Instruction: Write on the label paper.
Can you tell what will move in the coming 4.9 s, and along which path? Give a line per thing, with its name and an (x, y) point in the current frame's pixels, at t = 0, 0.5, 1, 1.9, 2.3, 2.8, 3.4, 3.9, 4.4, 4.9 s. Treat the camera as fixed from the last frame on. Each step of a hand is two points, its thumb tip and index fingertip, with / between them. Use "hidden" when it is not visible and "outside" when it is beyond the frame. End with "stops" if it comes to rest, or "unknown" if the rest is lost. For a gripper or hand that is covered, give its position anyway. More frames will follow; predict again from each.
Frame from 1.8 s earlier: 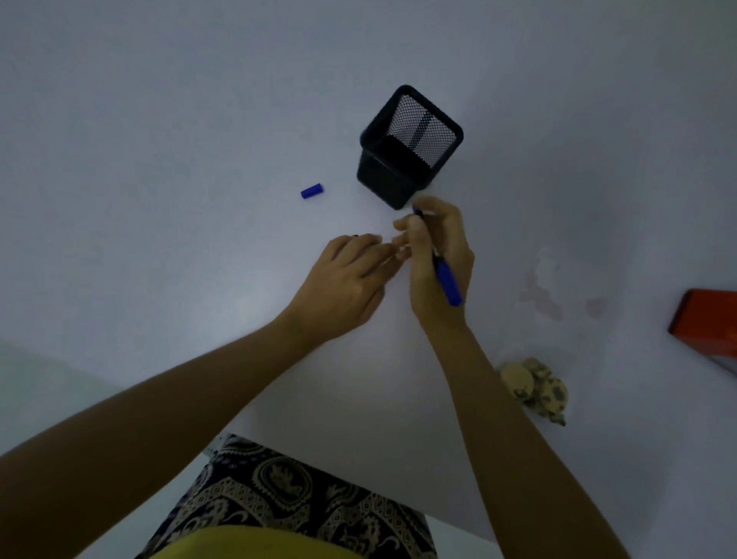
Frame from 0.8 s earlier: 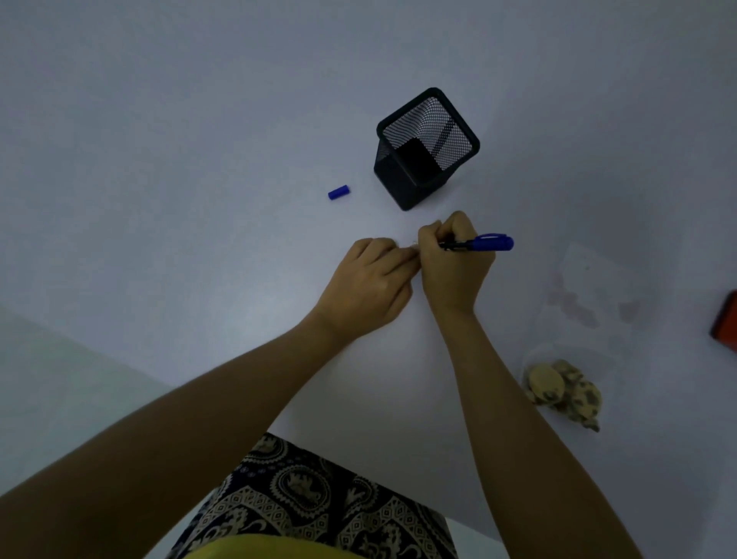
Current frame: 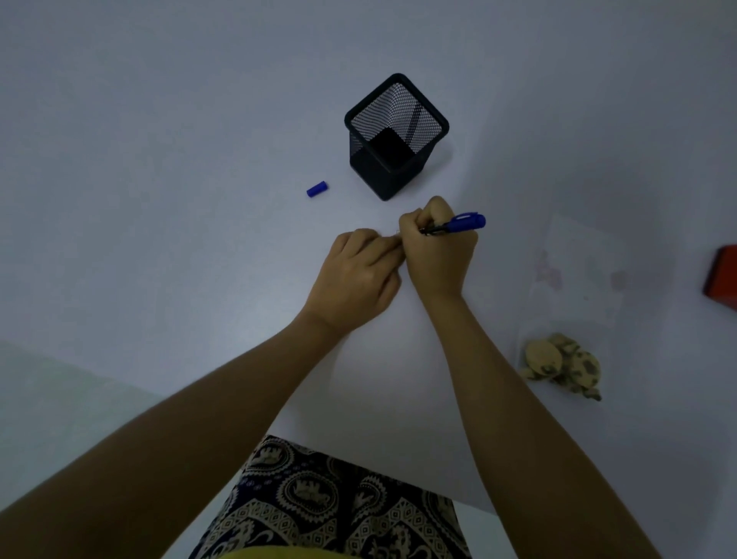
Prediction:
blue marker pen: (449, 226) (453, 225) (453, 227) (453, 224) (457, 221) (458, 224) (460, 226) (464, 226) (471, 224) (504, 222)
right hand: (415, 219)/(421, 232) (424, 219)/(428, 232) (428, 218)/(428, 232) (421, 220)/(425, 232) (425, 218)/(427, 233) (433, 218)/(437, 231) (421, 222)/(427, 234) (429, 222)/(433, 236) (440, 220)/(440, 233) (457, 217)/(465, 231)

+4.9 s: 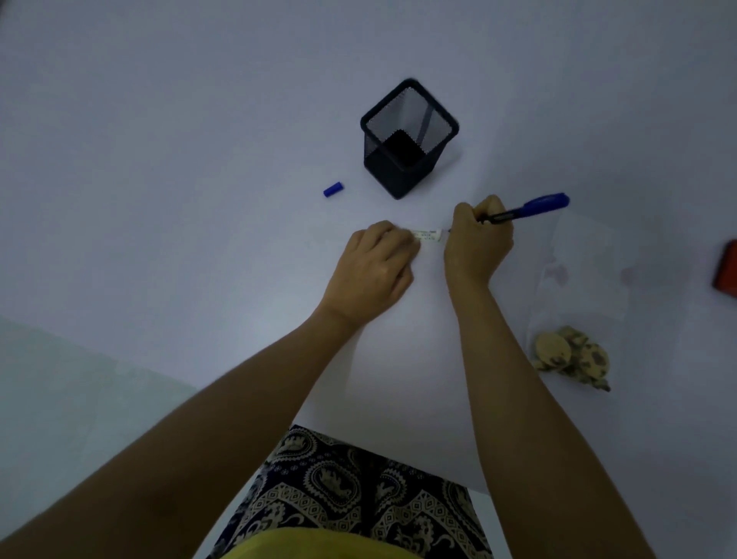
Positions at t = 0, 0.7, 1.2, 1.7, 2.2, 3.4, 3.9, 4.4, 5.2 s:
blue marker pen: (512, 214) (563, 239) (547, 233) (466, 140) (455, 88) (458, 77) (450, 75) (409, 36) (392, 119)
small blue pen cap: (333, 189) (333, 189) (330, 179) (338, 118) (329, 59) (354, 51) (357, 33) outside hidden
left hand: (407, 261)/(412, 241) (407, 258)/(415, 237) (322, 187)/(315, 183) (332, 129)/(340, 101) (312, 66)/(328, 39) (341, 50)/(366, 34) (338, 26)/(361, 20) outside (385, 80)/(388, 79)
right hand: (466, 210)/(474, 223) (501, 219)/(522, 228) (498, 178)/(504, 214) (411, 94)/(393, 107) (373, 40)/(366, 52) outside/(362, 14) (430, 1)/outside outside/(343, 69) (402, 186)/(406, 190)

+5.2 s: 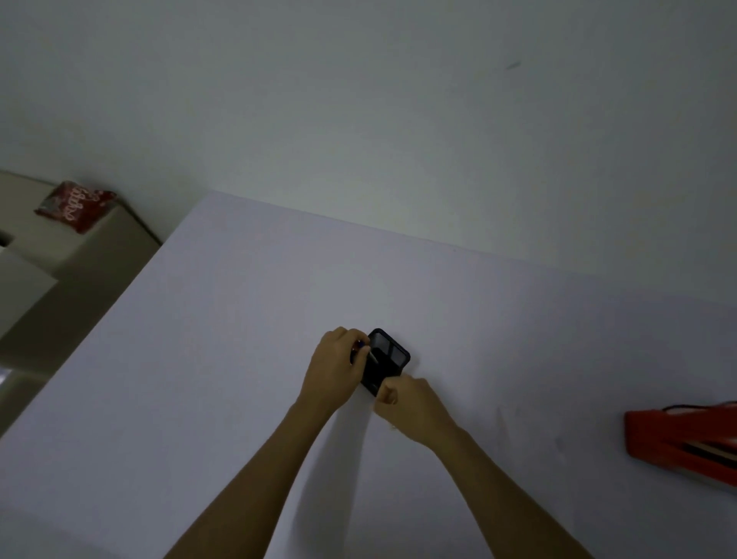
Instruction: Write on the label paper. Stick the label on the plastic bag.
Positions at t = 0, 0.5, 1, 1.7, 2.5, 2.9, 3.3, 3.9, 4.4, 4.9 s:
small white sticker label: (396, 431) (396, 431) (405, 418) (403, 435) (510, 377) (575, 384) (634, 391) (637, 381) (623, 370) (619, 379)
left hand: (364, 346)/(366, 343) (366, 352)/(363, 333) (398, 422)/(401, 408) (396, 431)/(394, 433) (503, 363)/(510, 347) (568, 399)/(574, 379) (608, 410)/(618, 376) (610, 372)/(613, 360) (604, 344)/(599, 343) (604, 353)/(602, 358)
right hand: (379, 404)/(382, 410) (389, 410)/(387, 401) (408, 416)/(407, 407) (416, 438)/(409, 438) (514, 365)/(512, 372) (568, 373)/(557, 372) (631, 367)/(591, 391) (621, 370)/(590, 349) (586, 379)/(588, 347) (616, 368)/(598, 364)

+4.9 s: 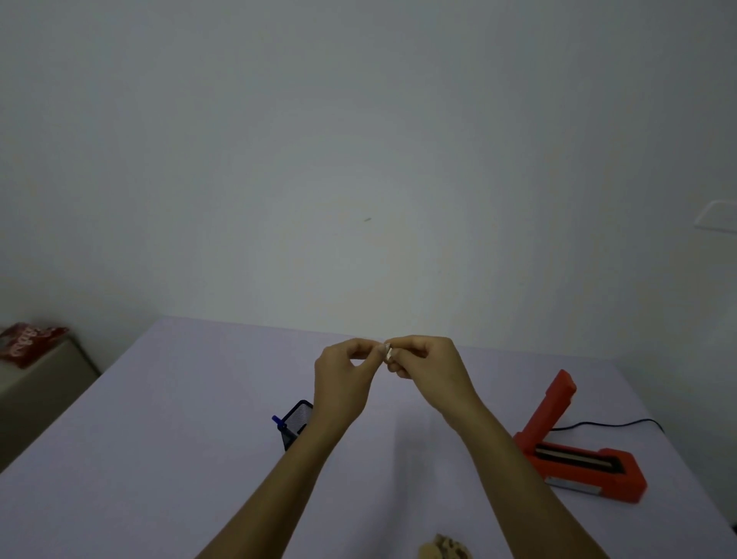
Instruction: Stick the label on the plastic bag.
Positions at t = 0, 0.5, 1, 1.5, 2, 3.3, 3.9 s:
small white sticker label: (387, 350) (377, 347) (330, 362) (272, 420) (272, 413) (455, 471) (439, 518)
white label backing strip: hidden (392, 355) (360, 400) (317, 513) (313, 530) stops
left hand: (385, 342)/(389, 348) (366, 344)/(377, 346) (316, 359)/(325, 358) (256, 418)/(264, 417) (261, 407)/(264, 411) (445, 461)/(444, 463) (433, 502)/(430, 508)
right hand: (396, 352)/(382, 348) (402, 353)/(388, 346) (379, 401)/(365, 398) (328, 517)/(322, 518) (293, 423)/(286, 428) (468, 465)/(463, 467) (454, 507)/(455, 513)

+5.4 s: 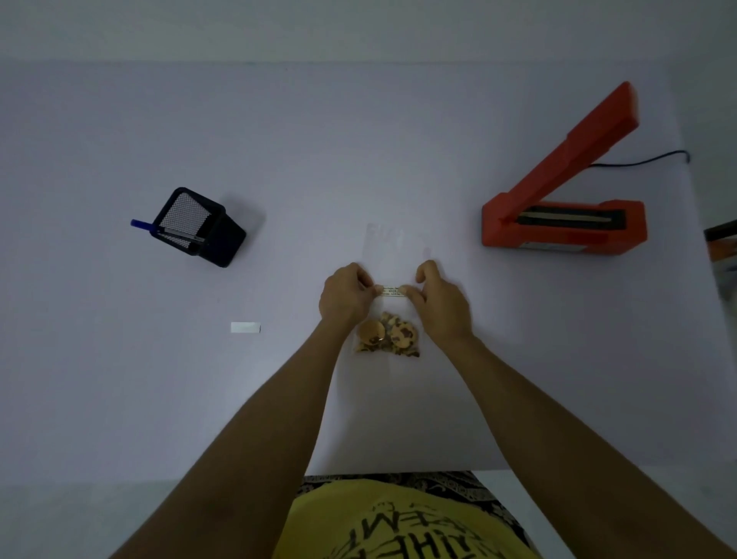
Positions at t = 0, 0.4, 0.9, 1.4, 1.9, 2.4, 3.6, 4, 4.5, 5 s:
small white sticker label: (390, 290) (394, 288) (394, 290) (397, 287) (388, 286) (376, 237) (352, 175) stops
clear plastic bag of cookies: (390, 313) (390, 313) (390, 313) (390, 313) (390, 306) (377, 257) (355, 193) stops
red heat sealer: (564, 224) (564, 224) (564, 224) (564, 224) (564, 224) (564, 224) (564, 224) (568, 220) (559, 164) (550, 138)
left hand: (381, 284)/(370, 285) (380, 304)/(386, 283) (375, 311)/(381, 288) (389, 306)/(388, 280) (352, 289)/(342, 282) (345, 253)/(341, 244) (472, 224)/(454, 181) (528, 234)/(509, 194) (513, 181)/(506, 142) (503, 159)/(484, 118)
right hand: (406, 286)/(422, 285) (413, 301)/(399, 274) (415, 311)/(409, 280) (436, 289)/(446, 276) (418, 309)/(429, 302) (404, 260)/(407, 256) (553, 276)/(568, 296) (618, 254)/(644, 220) (609, 185)/(630, 151) (600, 161)/(630, 125)

